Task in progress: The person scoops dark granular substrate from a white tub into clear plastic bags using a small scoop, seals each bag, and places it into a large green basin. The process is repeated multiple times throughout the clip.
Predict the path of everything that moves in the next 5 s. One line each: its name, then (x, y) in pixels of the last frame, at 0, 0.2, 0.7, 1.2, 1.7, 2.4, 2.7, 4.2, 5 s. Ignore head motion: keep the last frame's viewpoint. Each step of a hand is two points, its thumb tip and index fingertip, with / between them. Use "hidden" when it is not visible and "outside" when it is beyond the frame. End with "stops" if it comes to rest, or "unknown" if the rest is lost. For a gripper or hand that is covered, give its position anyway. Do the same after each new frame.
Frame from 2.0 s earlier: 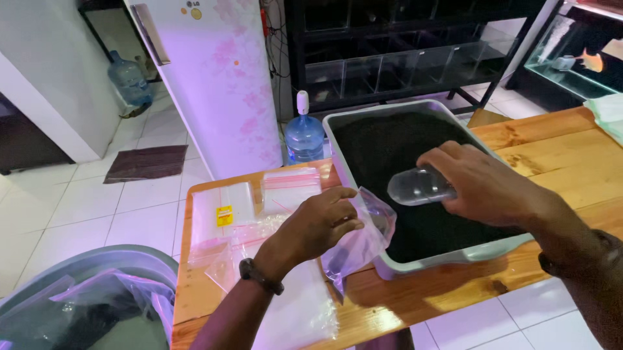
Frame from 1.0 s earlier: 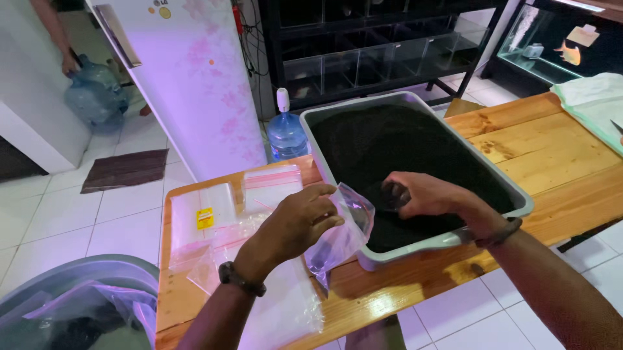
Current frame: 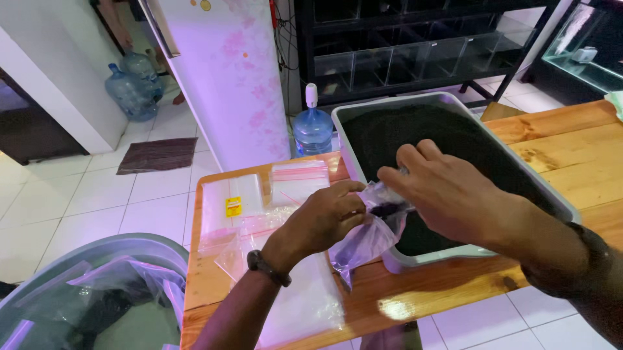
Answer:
clear plastic scoop: (389, 195) (414, 184) (470, 208) (438, 198) (433, 178) (394, 192) (447, 184) (400, 200) (472, 181)
right hand: (424, 190)/(392, 182) (445, 202)/(408, 164) (488, 214)/(461, 198) (441, 220)/(427, 196) (447, 208)/(427, 170) (426, 190)/(397, 177) (473, 201)/(448, 167) (423, 211)/(395, 184) (494, 195)/(477, 168)

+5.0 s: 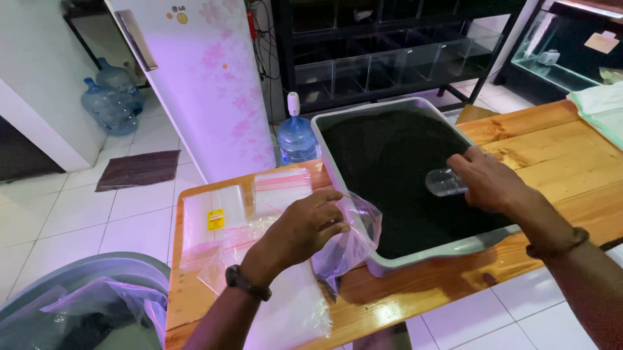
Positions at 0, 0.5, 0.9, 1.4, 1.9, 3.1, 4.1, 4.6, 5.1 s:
clear plastic scoop: (447, 182) (410, 201) (402, 203) (410, 179) (369, 213) (407, 219) (373, 211) (411, 193) (414, 206)
left hand: (347, 228)/(339, 225) (348, 226)/(346, 224) (349, 227)/(347, 224) (350, 226)/(346, 224) (348, 229)/(354, 218) (349, 229)/(346, 226) (348, 232)/(338, 229) (346, 234)/(336, 229) (346, 235)/(345, 218)
right hand: (468, 194)/(452, 169) (413, 217)/(400, 199) (402, 226)/(390, 206) (420, 212)/(408, 176) (396, 215)/(359, 199) (415, 236)/(398, 224) (398, 221)/(364, 197) (422, 222)/(411, 172) (366, 268)/(376, 233)

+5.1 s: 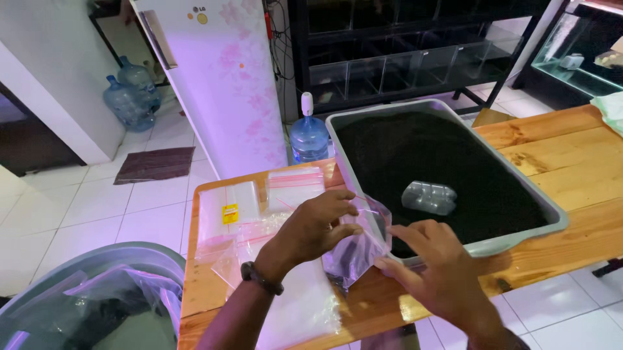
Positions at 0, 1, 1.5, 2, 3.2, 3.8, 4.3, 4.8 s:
clear zip bag with dark substrate: (356, 242) (325, 221) (273, 259) (273, 260) (276, 262) stops
left hand: (359, 231)/(358, 215) (290, 185)/(296, 190) (231, 231)/(239, 231) (252, 250)/(248, 236) (264, 243)/(263, 238) (273, 240)/(262, 234) stops
right hand: (378, 265)/(389, 230) (374, 206)/(373, 206) (313, 225)/(304, 221) (297, 232)/(290, 232) (296, 233)/(297, 227) (283, 237)/(276, 233) (281, 241)/(275, 237) (281, 242)/(276, 240)

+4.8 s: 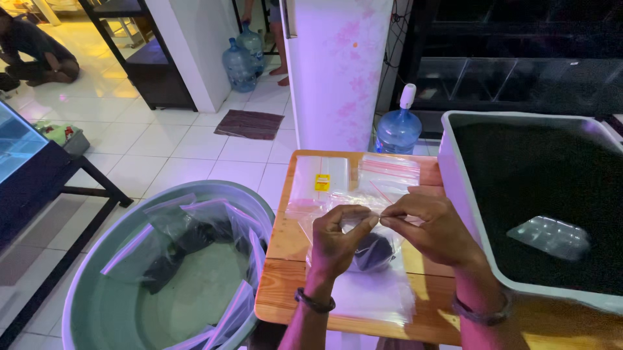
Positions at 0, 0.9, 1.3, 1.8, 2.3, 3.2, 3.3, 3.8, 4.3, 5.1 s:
clear zip bag with dark substrate: (371, 240) (370, 240) (369, 237) (370, 238) (368, 241) (322, 221) (296, 222) (192, 243) (145, 274) (139, 292)
left hand: (376, 218)/(368, 209) (379, 236)/(363, 200) (373, 215)/(364, 207) (373, 214)/(370, 208) (350, 235)/(351, 228) (296, 211)/(292, 213) (270, 213)/(268, 215) (166, 241)/(166, 245) (125, 285)/(122, 291) (125, 317)/(125, 317)
right hand: (383, 221)/(380, 216) (385, 219)/(381, 214) (407, 218)/(403, 212) (433, 213)/(441, 201) (396, 232)/(395, 229) (346, 194)/(353, 209) (322, 192)/(327, 204) (218, 213)/(221, 214) (164, 246)/(168, 249) (138, 278)/(137, 280)

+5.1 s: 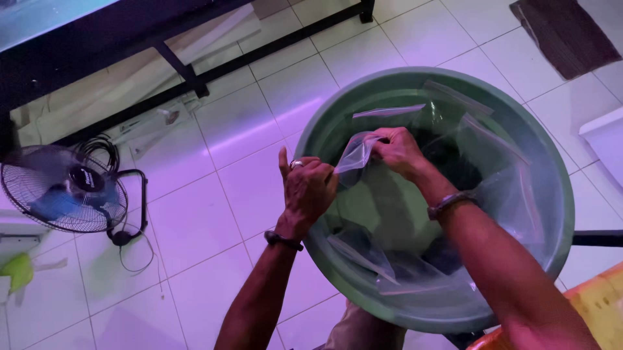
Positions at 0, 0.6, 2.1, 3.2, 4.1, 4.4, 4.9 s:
left hand: (334, 173)/(333, 172) (327, 175)/(325, 173) outside outside outside outside outside
right hand: (361, 142)/(360, 143) (351, 141)/(345, 137) outside outside outside outside outside

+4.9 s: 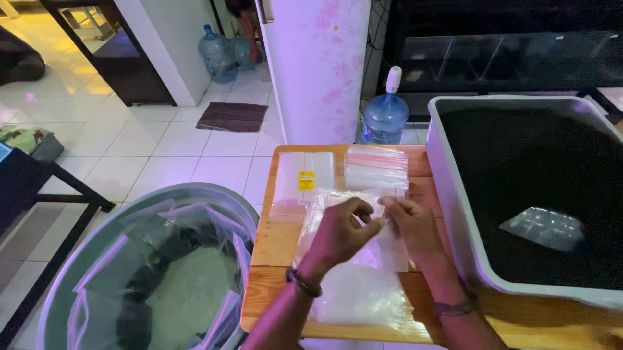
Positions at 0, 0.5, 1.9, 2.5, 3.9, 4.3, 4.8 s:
empty clear zip bag: (352, 233) (338, 229) (330, 232) (327, 224) (348, 217) (439, 217) (481, 226)
left hand: (385, 222)/(373, 211) (378, 223)/(371, 215) (380, 230)/(378, 232) (386, 229)/(374, 231) (373, 213)/(372, 214) (422, 223)/(414, 208) (472, 208)/(457, 206)
right hand: (383, 195)/(382, 212) (375, 217)/(371, 213) (379, 219)/(373, 218) (377, 222)/(371, 220) (406, 214)/(391, 203) (495, 195)/(484, 188) (574, 202)/(568, 192)

